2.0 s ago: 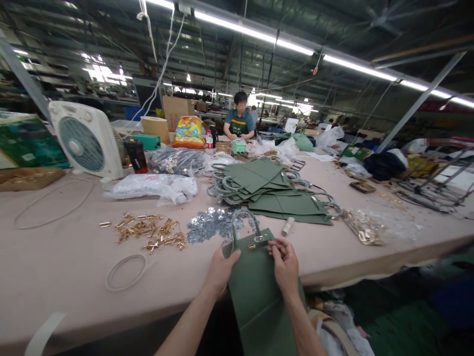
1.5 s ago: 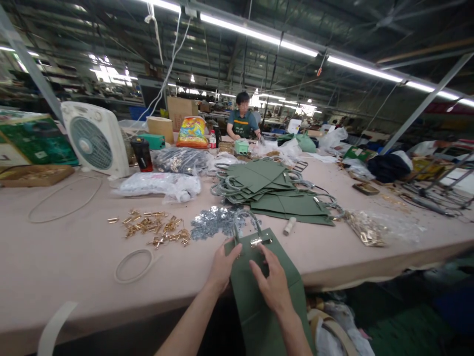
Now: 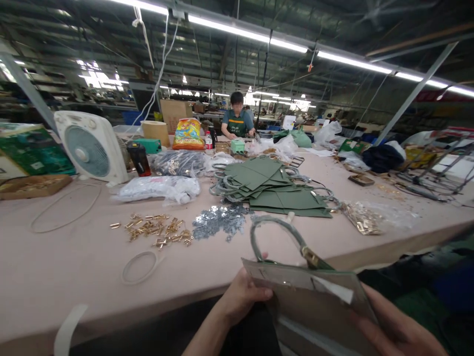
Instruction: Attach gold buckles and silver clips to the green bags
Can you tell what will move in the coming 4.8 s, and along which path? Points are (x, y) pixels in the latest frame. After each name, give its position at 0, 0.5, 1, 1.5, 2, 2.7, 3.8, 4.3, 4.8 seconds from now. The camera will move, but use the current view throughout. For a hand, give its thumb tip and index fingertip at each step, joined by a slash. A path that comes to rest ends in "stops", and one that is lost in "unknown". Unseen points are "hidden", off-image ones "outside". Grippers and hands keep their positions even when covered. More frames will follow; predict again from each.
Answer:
green bag panel with handle and beige lining: (311, 311) (290, 297) (277, 285) (274, 287) (265, 293) (270, 296) (267, 275) (262, 271) (264, 269)
left hand: (271, 293)/(272, 264) (242, 265)/(249, 260) (240, 255)/(239, 247) (241, 254)/(232, 246) (236, 258)/(235, 248) (238, 259)/(237, 251) (242, 265)/(241, 248) stops

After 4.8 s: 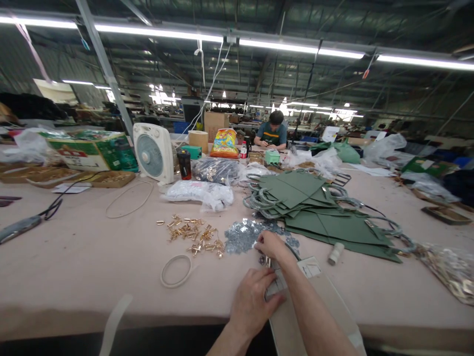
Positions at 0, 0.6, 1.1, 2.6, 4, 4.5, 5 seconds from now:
green bag panel with handle and beige lining: (311, 314) (322, 342) (323, 341) (317, 337) (311, 319) (303, 308) (303, 308)
small silver clip plate: (256, 245) (309, 235) (302, 268) hidden (296, 278) stops
left hand: (281, 299)/(281, 278) (287, 294)/(298, 282) (309, 297)/(299, 268) (293, 266)/(291, 265) (289, 268)/(291, 266) stops
right hand: (258, 247)/(258, 244) (312, 237)/(307, 235) (306, 269)/(304, 271) (303, 278)/(298, 282) (297, 263)/(296, 262) (267, 235)/(267, 235) (269, 236)/(267, 234)

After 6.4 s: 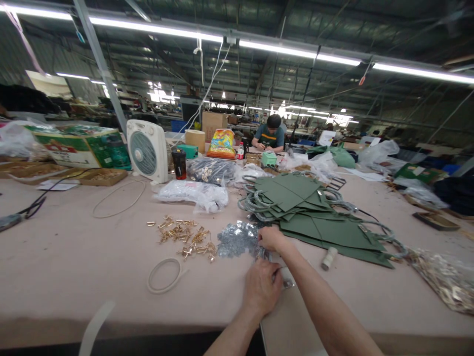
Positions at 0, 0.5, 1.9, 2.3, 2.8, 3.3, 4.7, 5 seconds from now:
green bag panel with handle and beige lining: (293, 320) (290, 317) (308, 334) (308, 337) (306, 338) (306, 338) (308, 340) (307, 332)
small silver clip plate: hidden (280, 221) (314, 272) (312, 275) (311, 274) (313, 274) hidden (312, 276)
left hand: (278, 274)/(284, 270) (277, 273)/(283, 269) (313, 280)/(310, 274) (314, 283)/(308, 276) (312, 281)/(307, 277) (312, 282)/(306, 276) (312, 285)/(304, 273) (314, 289)/(304, 275)
right hand: (262, 244)/(260, 244) (281, 225)/(278, 225) (322, 275)/(315, 273) (320, 277)/(314, 277) (319, 277)/(314, 276) (321, 276)/(316, 274) (306, 273)/(305, 272) (315, 266)/(311, 265)

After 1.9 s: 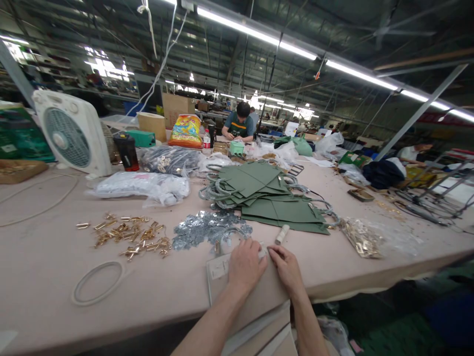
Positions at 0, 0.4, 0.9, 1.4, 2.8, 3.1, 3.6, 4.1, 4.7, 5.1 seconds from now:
green bag panel with handle and beige lining: (256, 305) (255, 308) (254, 308) (254, 308) (255, 309) (255, 303) (254, 301) (254, 301) (252, 303) (245, 315)
small silver clip plate: (265, 249) (263, 252) (263, 251) (264, 251) hidden (262, 253) (260, 257) hidden hidden hidden
left hand: (263, 257)/(260, 252) (263, 260)/(259, 254) (262, 258)/(258, 255) (262, 258)/(258, 254) (262, 261)/(256, 252) (264, 264)/(256, 254) (261, 266)/(255, 244) (262, 265)/(257, 242) (260, 266)/(258, 247) (256, 278)/(259, 257)
right hand: (271, 251)/(267, 250) (269, 253)/(266, 254) (269, 253)/(266, 253) (270, 252)/(267, 251) (257, 251)/(258, 251) (265, 244)/(263, 244) (230, 240)/(229, 239) (232, 245)/(228, 242) (232, 244)/(231, 240) (245, 232)/(246, 228)

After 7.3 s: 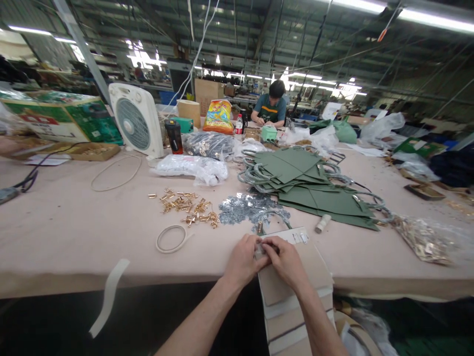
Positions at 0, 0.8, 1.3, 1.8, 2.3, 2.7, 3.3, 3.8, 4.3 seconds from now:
green bag panel with handle and beige lining: (296, 295) (301, 289) (303, 281) (299, 284) (294, 283) stops
pale cylindrical pressing tool: (323, 223) (323, 223) (325, 233) (343, 245) (325, 243) (322, 241) (306, 236) (308, 225) (307, 231)
left hand: (266, 257)/(264, 245) (268, 256)/(264, 241) (270, 255)/(280, 244) (313, 259)/(309, 240) (313, 258)/(307, 242) (311, 258)/(307, 241) (309, 253)/(299, 230) (312, 255)/(298, 230) (312, 255)/(297, 231)
right hand: (266, 246)/(260, 245) (328, 213)/(332, 215) (324, 234)/(327, 225) (351, 237)/(344, 233) (347, 231)/(337, 239) (342, 229)/(331, 236) (308, 211)/(304, 223) (316, 202)/(311, 212) (317, 210)/(310, 220)

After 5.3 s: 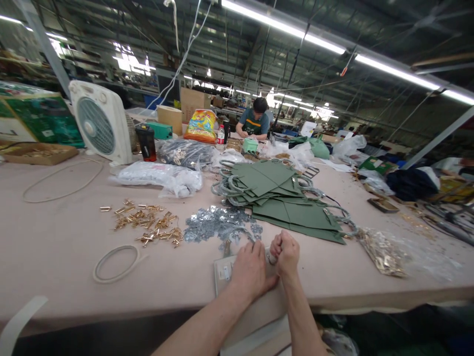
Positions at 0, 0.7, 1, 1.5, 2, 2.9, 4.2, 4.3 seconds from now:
green bag panel with handle and beige lining: (256, 311) (253, 320) (253, 323) (251, 319) (251, 316) (254, 311) (250, 319) (250, 320)
pale cylindrical pressing tool: (276, 255) (285, 266) (286, 267) (278, 261) (272, 263) (265, 260) (267, 271) (266, 271)
left hand: (280, 276)/(267, 248) (268, 286)/(266, 245) (248, 270)/(257, 259) (252, 270)/(256, 263) (252, 265)/(255, 260) (250, 263)/(254, 259) (251, 272)/(255, 268) (251, 272)/(255, 268)
right hand: (287, 232)/(283, 246) (304, 248)/(298, 262) (307, 252)/(299, 265) (294, 245)/(286, 257) (285, 248)/(278, 261) (278, 248)/(269, 259) (285, 259)/(275, 272) (285, 261)/(274, 273)

